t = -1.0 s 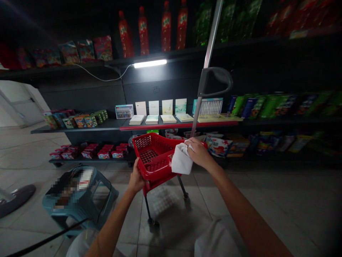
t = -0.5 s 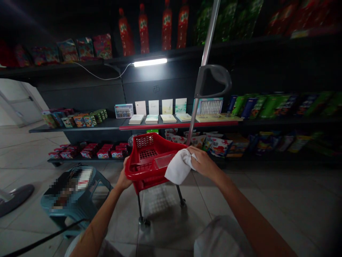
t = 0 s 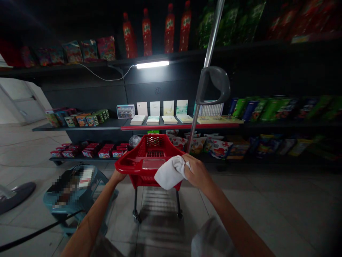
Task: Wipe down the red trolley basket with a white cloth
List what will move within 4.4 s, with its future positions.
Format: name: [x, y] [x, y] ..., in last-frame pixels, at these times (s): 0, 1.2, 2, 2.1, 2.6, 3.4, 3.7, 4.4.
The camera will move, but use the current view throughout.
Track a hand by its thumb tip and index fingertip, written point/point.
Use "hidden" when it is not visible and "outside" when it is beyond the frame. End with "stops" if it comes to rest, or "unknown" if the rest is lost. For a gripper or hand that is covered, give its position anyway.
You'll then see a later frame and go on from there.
red shopping trolley: [154, 161] [161, 160] [168, 164] [168, 164] [167, 164] [165, 164] [164, 162] [161, 161]
white cloth: [170, 173] [137, 178] [147, 125] [144, 130] [139, 154] [141, 154] [152, 155] [149, 158]
left hand: [131, 169]/[130, 160] [137, 154]/[136, 151] [139, 150]/[135, 142] [138, 148]/[135, 141] [132, 142]/[132, 140] [133, 152]/[132, 143] [132, 147]/[132, 142] [132, 146]/[131, 139]
right hand: [184, 164]/[183, 167] [141, 181]/[140, 175] [151, 131]/[150, 128] [145, 140]/[146, 136] [139, 163]/[140, 161] [142, 160]/[142, 160] [156, 162]/[156, 162] [155, 159]/[145, 153]

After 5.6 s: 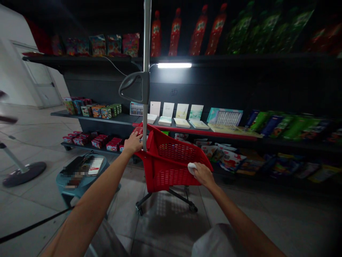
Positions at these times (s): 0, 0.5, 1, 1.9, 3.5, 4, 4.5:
red shopping trolley: [171, 161] [174, 161] [172, 159] [169, 154] [175, 151] stops
white cloth: [192, 168] [152, 156] [171, 164] [189, 161] [196, 164] [165, 165] hidden
left hand: [143, 141]/[143, 135] [143, 141]/[142, 134] [141, 139]/[141, 134] [136, 136]/[138, 129] [146, 134]/[145, 129] stops
right hand: [195, 168]/[192, 166] [154, 156]/[153, 154] [174, 166]/[171, 159] [193, 163]/[190, 158] [197, 160]/[200, 159] [164, 160]/[165, 160] unknown

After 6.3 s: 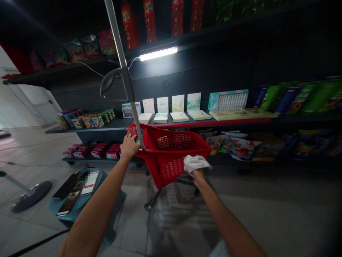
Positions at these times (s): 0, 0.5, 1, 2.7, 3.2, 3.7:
white cloth: hidden [173, 172] [187, 154] [205, 158] [197, 164] hidden
left hand: [139, 140]/[137, 136] [139, 141]/[138, 142] stops

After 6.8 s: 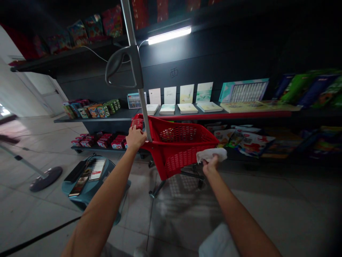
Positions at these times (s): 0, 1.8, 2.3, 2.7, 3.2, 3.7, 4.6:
red shopping trolley: [178, 145] [177, 145] [177, 146] [177, 146] [175, 148] [174, 148] [171, 151]
white cloth: [211, 154] hidden hidden hidden [181, 148] [201, 149] [209, 160]
left hand: [144, 133]/[144, 135] [145, 131]/[143, 134] [143, 133]/[141, 135] [143, 134]/[142, 135] [140, 137]/[142, 137] [136, 135]/[138, 134] [123, 135]/[119, 132]

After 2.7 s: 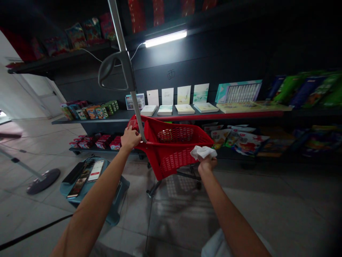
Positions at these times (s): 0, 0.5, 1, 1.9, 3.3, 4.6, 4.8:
red shopping trolley: [174, 146] [173, 147] [171, 148] [168, 151] [164, 158] [170, 166] [169, 165]
white cloth: hidden [178, 147] [197, 149] [205, 159] [183, 183] [156, 170] [153, 177]
left hand: [141, 134]/[139, 135] [138, 137]/[139, 137] [134, 135]/[136, 135] [121, 135]/[117, 132] [142, 154]/[125, 152] [149, 157]/[143, 148] unknown

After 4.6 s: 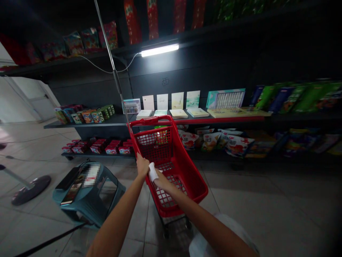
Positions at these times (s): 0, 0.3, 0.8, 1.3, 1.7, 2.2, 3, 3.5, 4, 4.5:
red shopping trolley: [166, 168] [165, 167] [164, 165] [166, 165] [163, 164] [164, 163] [163, 163] [161, 162] [160, 160] [155, 160]
white cloth: [153, 172] [150, 179] [169, 194] [153, 193] [174, 192] [157, 198] [156, 201] [156, 198] [166, 191] [163, 189]
right hand: [151, 171]/[147, 170] [153, 181]/[150, 181] [177, 197]/[173, 195] [157, 194]/[155, 191] [179, 193]/[177, 193] [156, 201]/[161, 200] [155, 202]/[156, 199] [155, 199]/[157, 199] [172, 193]/[170, 196] [166, 191]/[165, 191]

